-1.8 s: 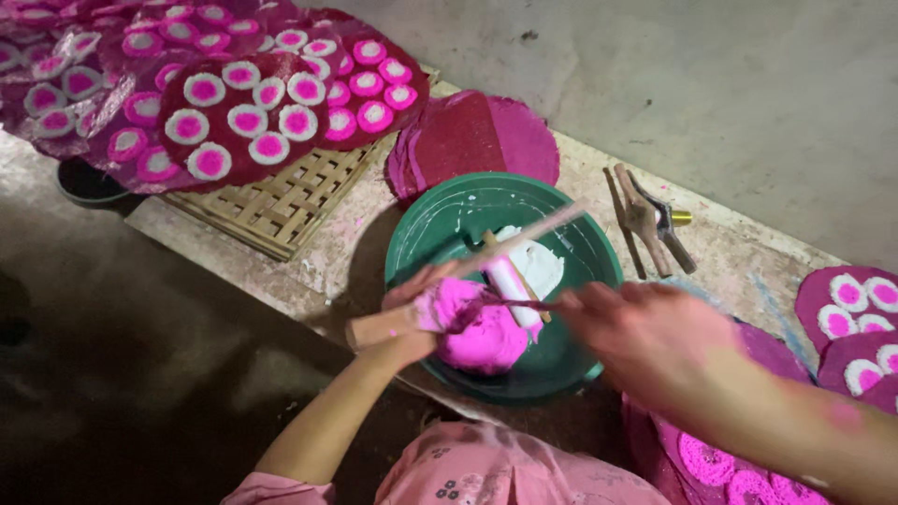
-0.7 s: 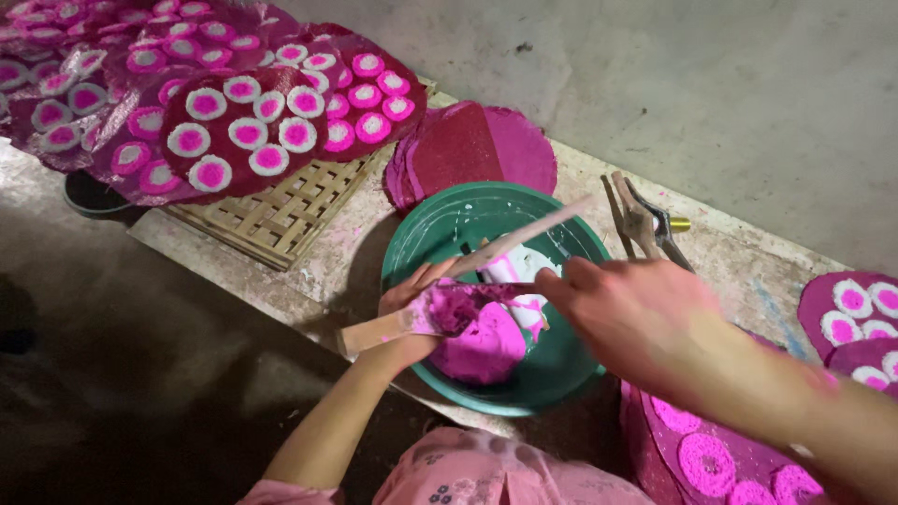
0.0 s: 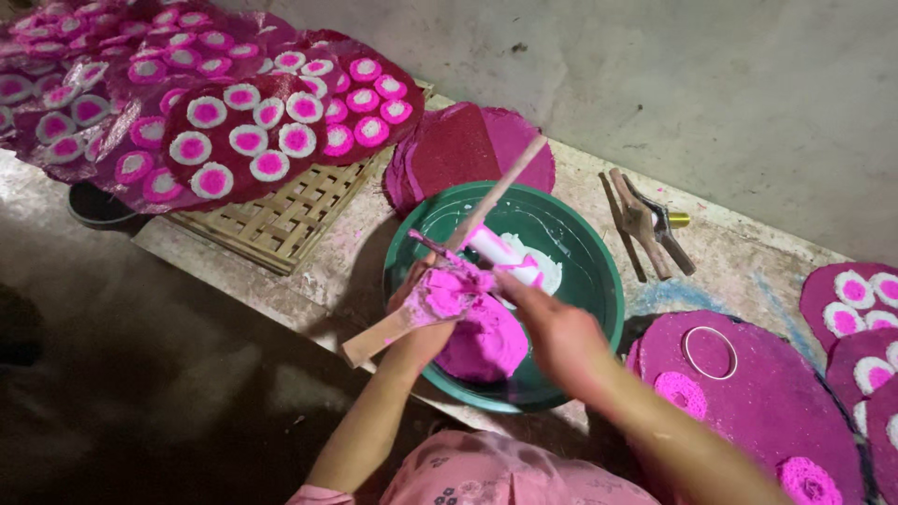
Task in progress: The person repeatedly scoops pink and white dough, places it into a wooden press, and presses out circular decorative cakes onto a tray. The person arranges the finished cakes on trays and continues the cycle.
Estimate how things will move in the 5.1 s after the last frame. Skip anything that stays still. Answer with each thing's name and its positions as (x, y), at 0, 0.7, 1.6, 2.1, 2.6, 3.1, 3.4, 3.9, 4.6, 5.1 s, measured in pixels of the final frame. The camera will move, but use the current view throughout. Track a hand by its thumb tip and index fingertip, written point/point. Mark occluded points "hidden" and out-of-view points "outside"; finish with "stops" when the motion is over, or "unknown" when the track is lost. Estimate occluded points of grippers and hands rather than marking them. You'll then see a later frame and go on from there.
wooden dough press with white plunger and brass barrel: (443, 289) (438, 274) (411, 287) (405, 280) (367, 284) (608, 388) (681, 463) (773, 465) outside (883, 480)
thin dark wooden spatula with pink stains: (463, 264) (496, 325) (493, 346) (493, 346) (474, 340) (463, 341) stops
round black-rimmed tray with magenta mesh mat: (744, 418) (744, 418) (744, 418) (744, 418) (744, 418) (744, 418) (744, 418) (744, 418) (702, 416) (710, 395)
left hand: (457, 290)/(445, 264) (458, 285)/(446, 245) (429, 291)/(404, 241) (427, 299)/(405, 257) (394, 299)/(388, 277) (608, 426)/(615, 363) (664, 503)/(681, 466) (728, 465)/(736, 441) (600, 399)/(589, 367) (621, 429)/(599, 394)
right hand: (522, 324)/(506, 284) (526, 353)/(512, 323) (518, 260)/(509, 255) (512, 278)/(520, 269) (484, 316)/(476, 302) (768, 353)/(696, 299) outside/(774, 494) outside/(756, 500) outside outside/(825, 499)

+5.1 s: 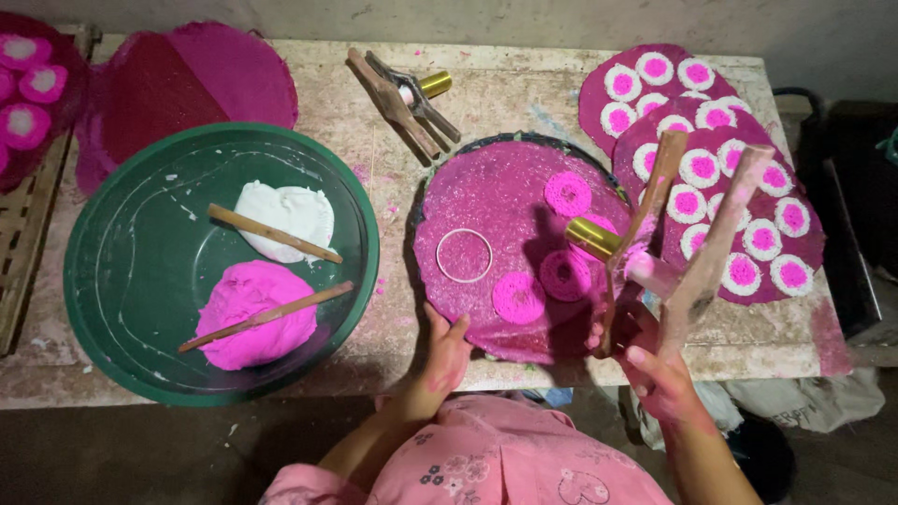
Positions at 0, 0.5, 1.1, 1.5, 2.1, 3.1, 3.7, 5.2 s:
wooden dough press with white plunger and brass barrel: (643, 269) (639, 270) (516, 317) (508, 268) (503, 256) (598, 231) (718, 279) (542, 223)
thin white ring mold: (463, 255) (466, 269) (468, 287) (468, 287) (468, 287) (472, 286) (519, 247) (521, 260)
left hand: (465, 315)/(444, 289) (473, 312)/(466, 293) (383, 238)/(450, 194) (390, 214)/(406, 203) (398, 195)/(414, 199) (482, 302)/(455, 233) (519, 276)/(510, 204) (438, 151)/(456, 172)
right hand: (634, 356)/(612, 304) (634, 358)/(629, 294) (589, 324)/(557, 361) (557, 275)/(564, 327) (538, 277)/(554, 292) (651, 264)/(612, 268) (777, 347)/(674, 321) (565, 239)/(579, 240)

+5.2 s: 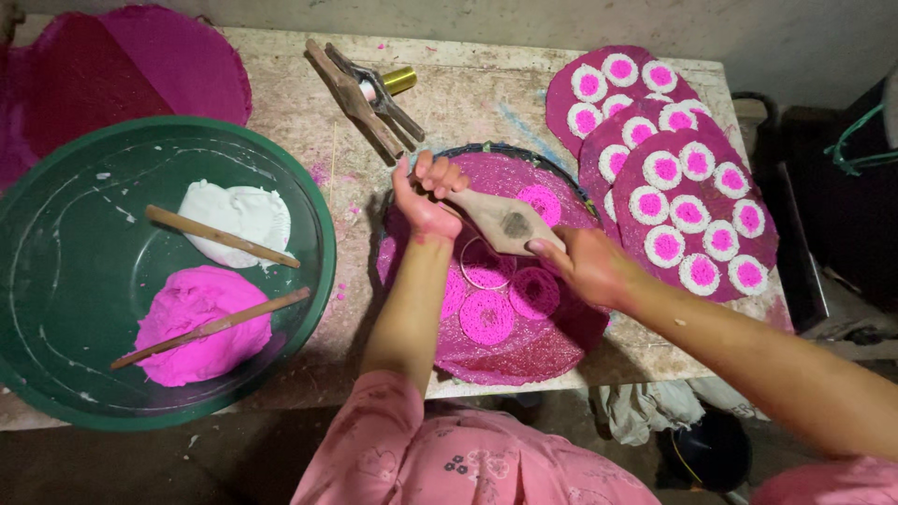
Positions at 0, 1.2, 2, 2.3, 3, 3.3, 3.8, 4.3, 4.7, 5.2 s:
wooden dough press with white plunger and brass barrel: (508, 224) (674, 251) (352, 479) (190, 418) (75, 323) (80, 328) (66, 328) (121, 331) (152, 315) (131, 312)
thin dark wooden spatula with pink stains: (212, 327) (212, 327) (212, 327) (212, 327) (248, 316) (210, 258) (231, 310) (149, 300) (139, 335) (123, 330)
thin white ring mold: (487, 262) (441, 222) (425, 227) stops
left hand: (400, 149)/(419, 172) (457, 252)/(422, 179) (339, 479)/(336, 466) (171, 461)/(193, 435) (130, 322)/(112, 307) (124, 317)/(105, 310) (104, 311)/(88, 305) (173, 333)/(123, 288) (172, 327)/(157, 289) (146, 308)/(137, 272)
right hand: (530, 241)/(545, 242) (721, 302)/(650, 295) outside/(415, 456) (355, 422)/(381, 370) (300, 297)/(287, 285) (251, 254)/(244, 245) (275, 306)/(259, 304) (201, 281)/(206, 263) (238, 321)/(186, 297) (213, 321)/(189, 300)

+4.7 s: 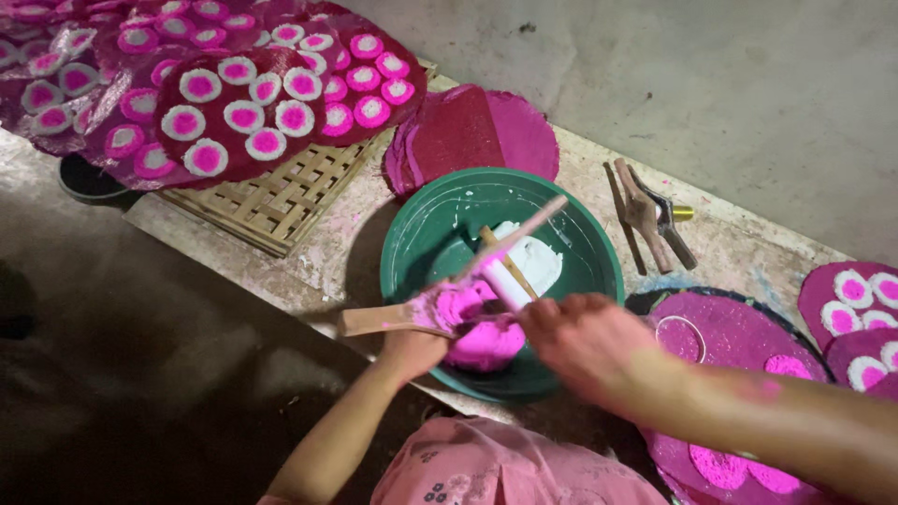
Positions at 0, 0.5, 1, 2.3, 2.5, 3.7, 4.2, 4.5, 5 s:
wooden dough press with white plunger and brass barrel: (455, 302) (446, 293) (424, 239) (571, 411) (587, 436) (837, 441) (725, 459) (723, 403) (698, 385)
thin dark wooden spatula with pink stains: (502, 318) (489, 309) (487, 295) (466, 334) stops
thin white ring mold: (678, 342) (678, 342) (678, 342) (678, 342) (678, 342) (651, 385) (655, 389) (657, 392) (661, 397)
left hand: (461, 317)/(469, 286) (454, 295)/(467, 268) (434, 245)/(427, 197) (565, 414)/(583, 394) (604, 440)/(625, 434) (627, 424)/(652, 406) (641, 323)/(712, 327) (633, 292)/(655, 302) (607, 301)/(619, 308)
right hand: (563, 344)/(530, 308) (543, 334)/(530, 311) (522, 319)/(510, 292) (659, 441)/(676, 439) (639, 458)/(646, 448) outside/(798, 472) (784, 501)/outside (793, 433)/(751, 480) (747, 424)/(730, 454)

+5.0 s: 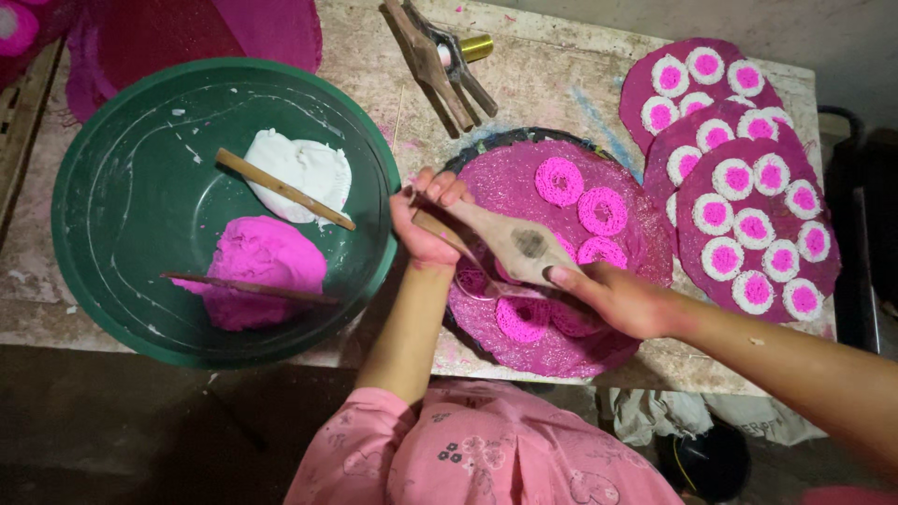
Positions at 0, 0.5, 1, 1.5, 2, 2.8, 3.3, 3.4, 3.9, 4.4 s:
wooden dough press with white plunger and brass barrel: (514, 247) (499, 238) (610, 259) (687, 288) (673, 289) (620, 285) (525, 220) (518, 224) (531, 210) (576, 229)
thin white ring mold: (477, 275) (477, 275) (477, 275) (481, 210) (463, 236) (512, 251) stops
left hand: (406, 188)/(420, 191) (389, 162)/(405, 171) (492, 247)/(483, 191) (482, 248)/(458, 165) (456, 281)/(458, 255) (519, 259)/(528, 225) (401, 138)/(432, 160) (392, 145)/(426, 167) (418, 120)/(443, 151) (476, 168)/(504, 172)
right hand: (556, 273)/(560, 299) (529, 268)/(526, 264) (667, 288)/(639, 310) (742, 353)/(656, 330) (723, 350)/(636, 333) (671, 336)/(613, 346) (563, 240)/(561, 262) (552, 246)/(551, 266) (560, 233)/(568, 230) (631, 250)/(622, 258)

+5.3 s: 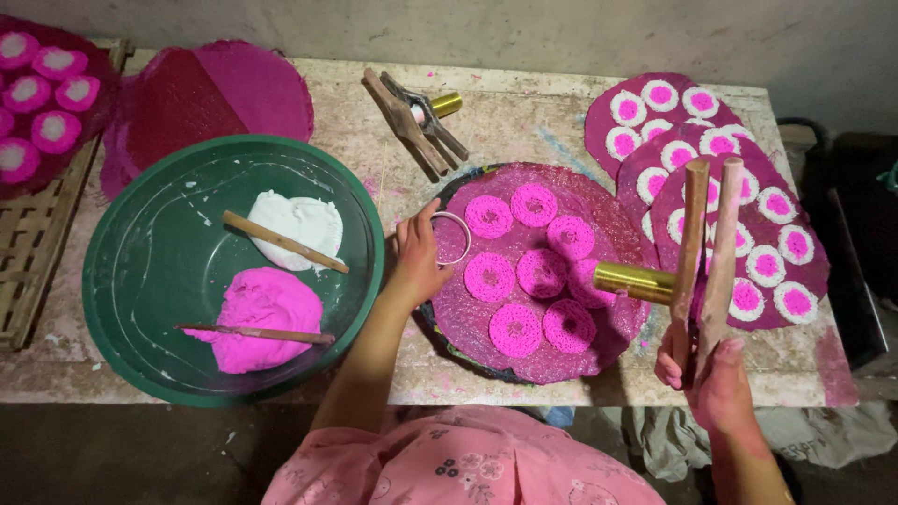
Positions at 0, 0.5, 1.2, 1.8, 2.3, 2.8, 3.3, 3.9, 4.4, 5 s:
wooden dough press with white plunger and brass barrel: (693, 283) (640, 279) (341, 461) (250, 320) (143, 305) (158, 307) (220, 312) (211, 308) (197, 278) (143, 254)
thin dark wooden spatula with pink stains: (258, 332) (258, 332) (258, 332) (258, 332) (306, 305) (318, 318) (248, 298) (220, 300) (145, 277) (237, 292)
left hand: (454, 269)/(436, 201) (460, 265)/(431, 202) (329, 480)/(354, 444) (234, 363)/(277, 336) (184, 305)/(165, 289) (191, 300)/(168, 296) (242, 306)/(202, 266) (225, 306)/(194, 259) (207, 272)/(167, 238) (160, 256)/(70, 222)
right hand: (743, 340)/(669, 343) (678, 321)/(630, 333) (384, 472)/(400, 442) (311, 230)/(262, 222) (331, 314)/(307, 296) (345, 327)/(319, 325) (294, 288)/(286, 280) (305, 301)/(280, 287) (237, 290)/(204, 270) (283, 309)/(269, 291)

